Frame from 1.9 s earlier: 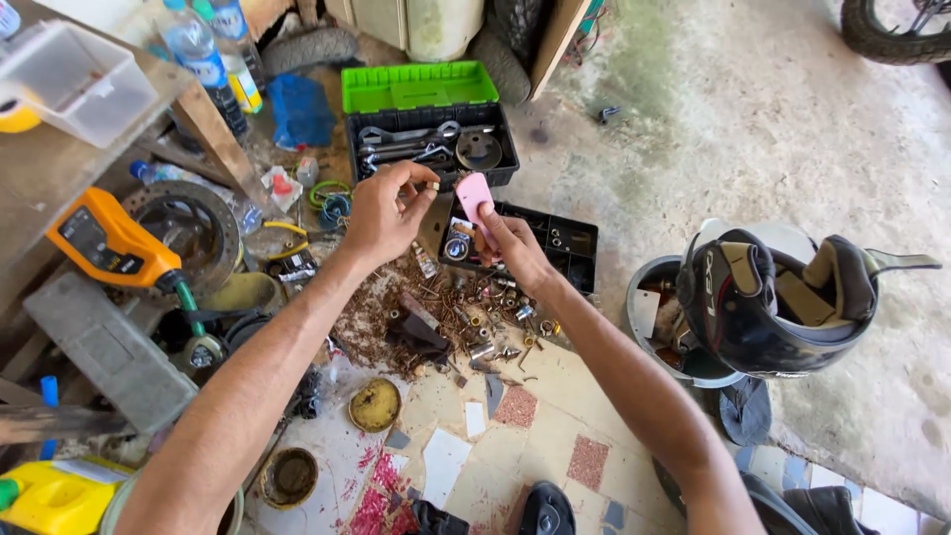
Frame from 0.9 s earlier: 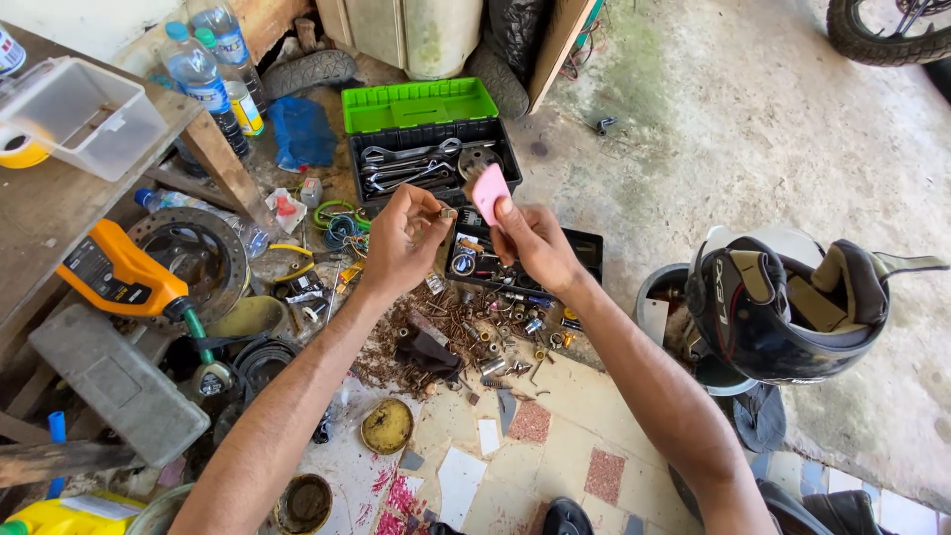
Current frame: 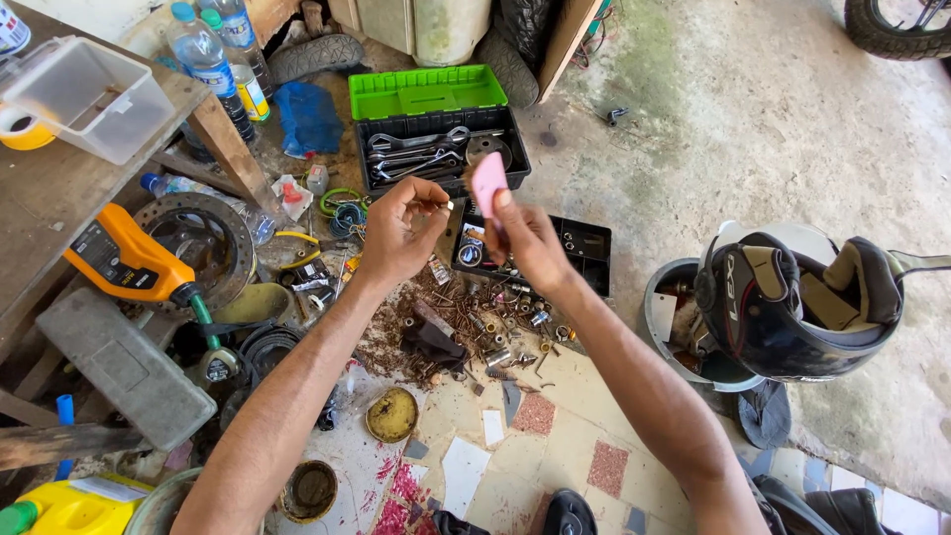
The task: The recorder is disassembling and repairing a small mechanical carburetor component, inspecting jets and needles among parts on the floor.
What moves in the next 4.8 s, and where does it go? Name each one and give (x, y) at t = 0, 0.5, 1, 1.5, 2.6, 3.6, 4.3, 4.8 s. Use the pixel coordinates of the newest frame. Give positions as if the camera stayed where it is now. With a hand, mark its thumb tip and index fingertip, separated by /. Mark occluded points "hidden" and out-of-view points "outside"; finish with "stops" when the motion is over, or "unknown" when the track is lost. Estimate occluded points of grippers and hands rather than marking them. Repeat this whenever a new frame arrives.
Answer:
pink wire brush: (490, 193) (438, 263) (438, 268) (444, 285) stops
small metal nut: (449, 205) (400, 239) (394, 279) (385, 254) hidden hidden hidden hidden
dark cleaning rag: (432, 343) (432, 343) (432, 343) (432, 343) (527, 163) (501, 196) (459, 183) (460, 205)
left hand: (444, 212)/(444, 200) (398, 246)/(396, 240) (391, 285)/(393, 276) (384, 261)/(384, 252) (522, 243)/(540, 226) (486, 190)/(485, 173) (448, 180)/(445, 159) (433, 204)/(432, 182)
right hand: (503, 199)/(496, 251) (444, 280)/(448, 295) (443, 303)/(445, 280) (432, 336)/(424, 324) (556, 151)/(552, 149) (499, 174)/(510, 169) (488, 168)/(468, 153) (455, 191)/(459, 177)

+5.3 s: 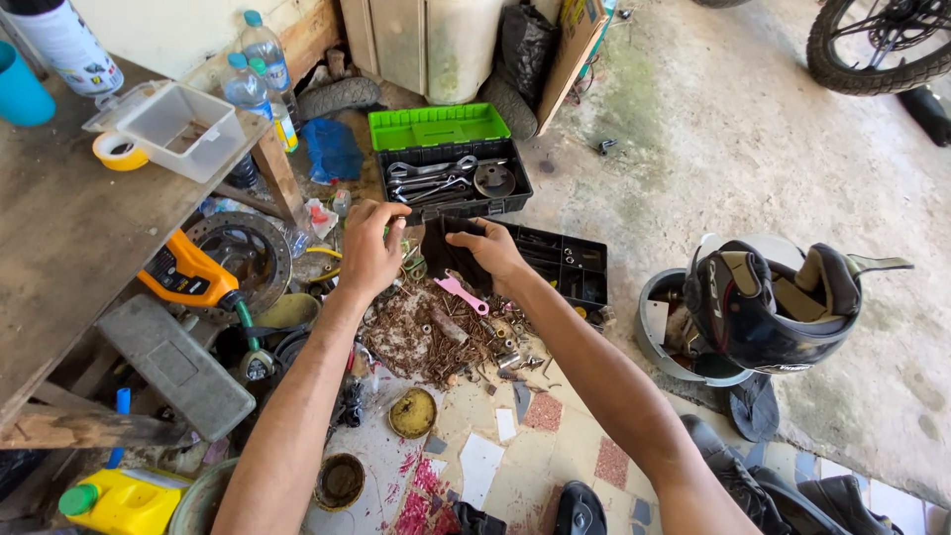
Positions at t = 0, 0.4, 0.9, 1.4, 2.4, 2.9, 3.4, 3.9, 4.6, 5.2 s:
small metal nut: (400, 218) (418, 219) (461, 196) (463, 214) (601, 202) (605, 217) (586, 245) hidden hidden hidden
dark cleaning rag: (450, 251) (414, 330) stops
left hand: (403, 222)/(405, 210) (421, 225)/(417, 216) (461, 203)/(447, 190) (470, 227)/(453, 201) (603, 208)/(606, 193) (607, 217)/(607, 207) (588, 244)/(588, 233) (574, 250)/(572, 237) (553, 245)/(546, 232) (532, 279)/(529, 260)
right hand: (448, 237)/(449, 230) (435, 267)/(446, 255) (493, 185)/(465, 186) (478, 207)/(463, 204) (610, 206)/(603, 204) (606, 221)/(603, 220) (588, 249)/(588, 241) (595, 248)/(591, 239) (569, 257)/(569, 246) (581, 306)/(577, 292)

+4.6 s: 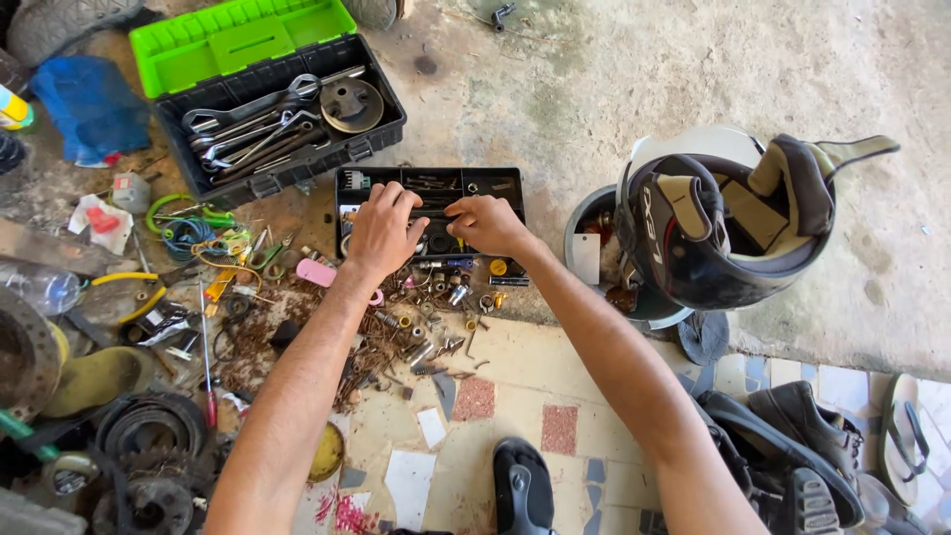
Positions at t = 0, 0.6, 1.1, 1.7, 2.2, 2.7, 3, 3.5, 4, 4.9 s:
thin metal needle: hidden hidden hidden hidden hidden hidden hidden (295, 278) (280, 303) (273, 252)
left hand: (427, 221)/(414, 206) (413, 267)/(404, 245) (391, 295)/(382, 273) (349, 334)/(328, 312) (344, 363)/(322, 337) (329, 307)/(312, 307) (335, 307)/(317, 309) (299, 284)/(296, 285) (288, 329)/(242, 322) (271, 269)/(268, 262)
right hand: (452, 229)/(451, 212) (479, 285)/(472, 267) (457, 295)/(455, 278) (386, 315)/(376, 306) (380, 320)/(361, 304) (363, 319)/(354, 300) (367, 315)/(358, 301) (318, 278)/(317, 267) (324, 271)/(315, 271) (311, 258)/(308, 246)

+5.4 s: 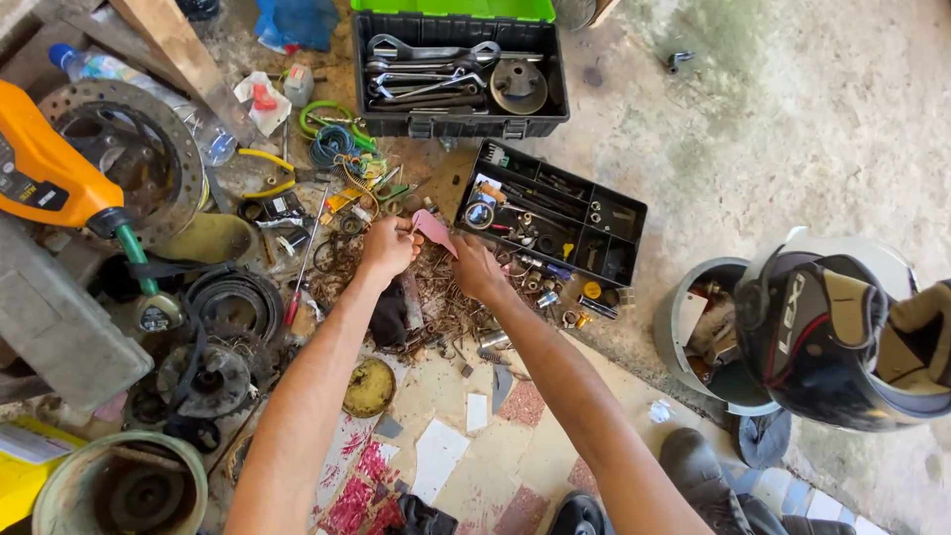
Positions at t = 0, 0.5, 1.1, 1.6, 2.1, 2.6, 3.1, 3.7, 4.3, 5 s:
pink wire brush: (443, 238) (466, 232) (553, 224) (582, 264) (571, 270) (555, 215) (547, 245) (531, 189) (486, 291) (515, 223)
thin metal needle: (412, 227) (424, 201) (514, 220) (560, 323) (606, 330) (520, 250) (500, 247) (525, 219) (480, 284) (505, 300)
left hand: (411, 235)/(415, 228) (420, 214)/(426, 212) (506, 246)/(501, 231) (533, 345)/(540, 325) (598, 354)/(606, 332) (520, 258)/(514, 249) (494, 261)/(491, 256) (518, 234)/(514, 227) (453, 312)/(471, 317) (485, 288)/(481, 347)
right hand: (454, 260)/(451, 234) (474, 257)/(475, 256) (579, 298)/(571, 287) (656, 353)/(593, 393) (643, 349)/(578, 397) (593, 243)/(562, 274) (568, 255)/(553, 276) (578, 251)/(556, 282) (507, 360)/(514, 364) (543, 328)/(559, 330)

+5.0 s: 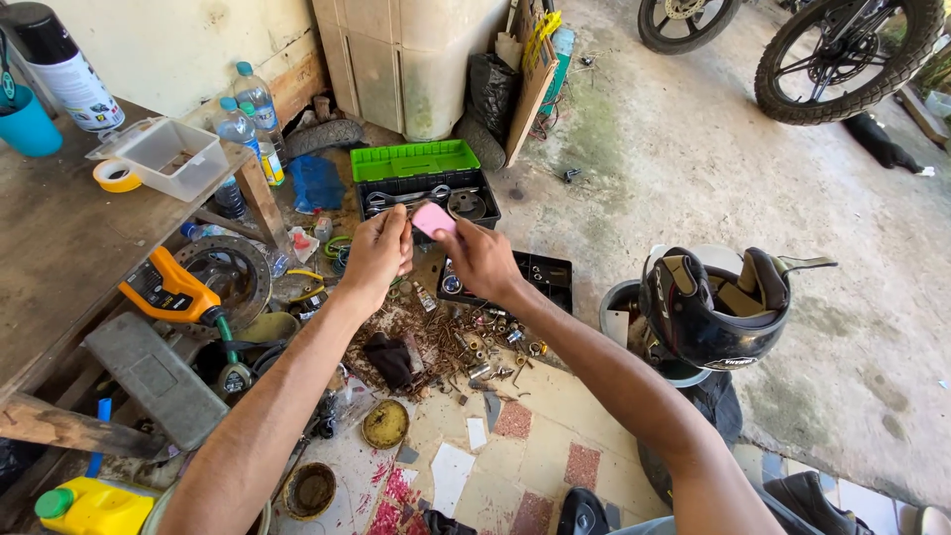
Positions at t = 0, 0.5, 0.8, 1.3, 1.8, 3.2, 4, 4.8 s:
pink wire brush: (443, 230) (486, 196) (475, 192) (479, 194) (456, 274) hidden (460, 332) (460, 332)
dark cleaning rag: (389, 358) (389, 358) (389, 358) (389, 358) (389, 358) (389, 299) (449, 216) (441, 215)
thin metal needle: (412, 213) (433, 198) (432, 208) (440, 213) (394, 258) (337, 262) hidden hidden
left hand: (401, 208)/(406, 241) (422, 206)/(423, 213) (430, 216)/(419, 213) (427, 219)/(427, 214) (385, 258)/(385, 257) (332, 268)/(334, 269) (444, 192)/(440, 185) (433, 204)/(421, 234)
right hand: (439, 232)/(456, 245) (476, 180)/(461, 217) (455, 188)/(452, 215) (456, 205)/(457, 217) (467, 291)/(467, 293) (389, 285)/(392, 286) (455, 189)/(465, 189) (448, 228)/(446, 203)

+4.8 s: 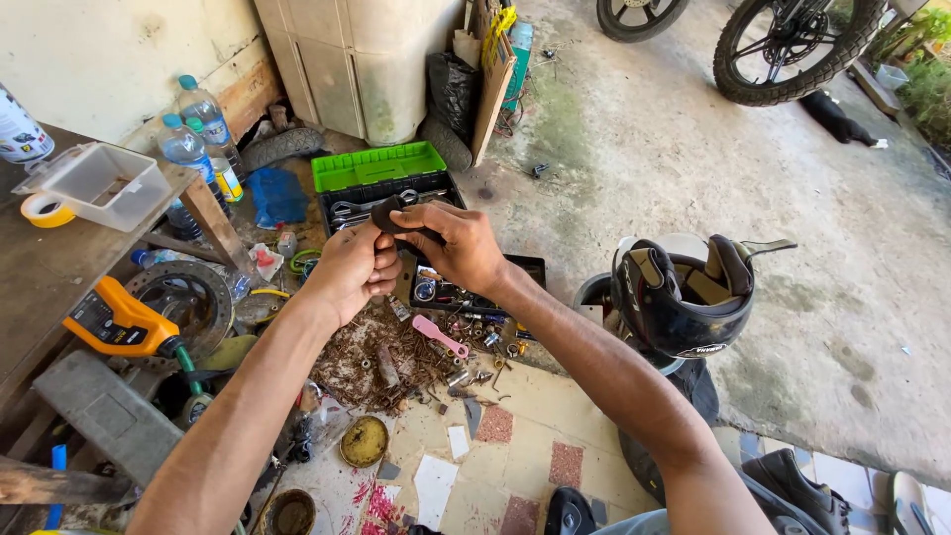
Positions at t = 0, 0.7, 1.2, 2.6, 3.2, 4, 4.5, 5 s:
dark cleaning rag: (401, 223) (415, 264) (383, 253) (360, 366) stops
thin metal needle: hidden hidden (361, 257) hidden (350, 263) (442, 224) (477, 226) (480, 233)
left hand: (389, 214)/(380, 246) (372, 257)/(375, 242) (359, 257)/(350, 280) (326, 301)/(324, 304) (345, 275)/(333, 267) (430, 227)/(429, 217) (466, 230)/(466, 223) (471, 230)/(471, 223)
right hand: (405, 238)/(400, 213) (398, 248)/(394, 243) (370, 235)/(369, 226) (346, 318)/(357, 315) (363, 245)/(368, 261) (461, 229)/(455, 223) (491, 225)/(491, 226) (490, 238)/(490, 239)

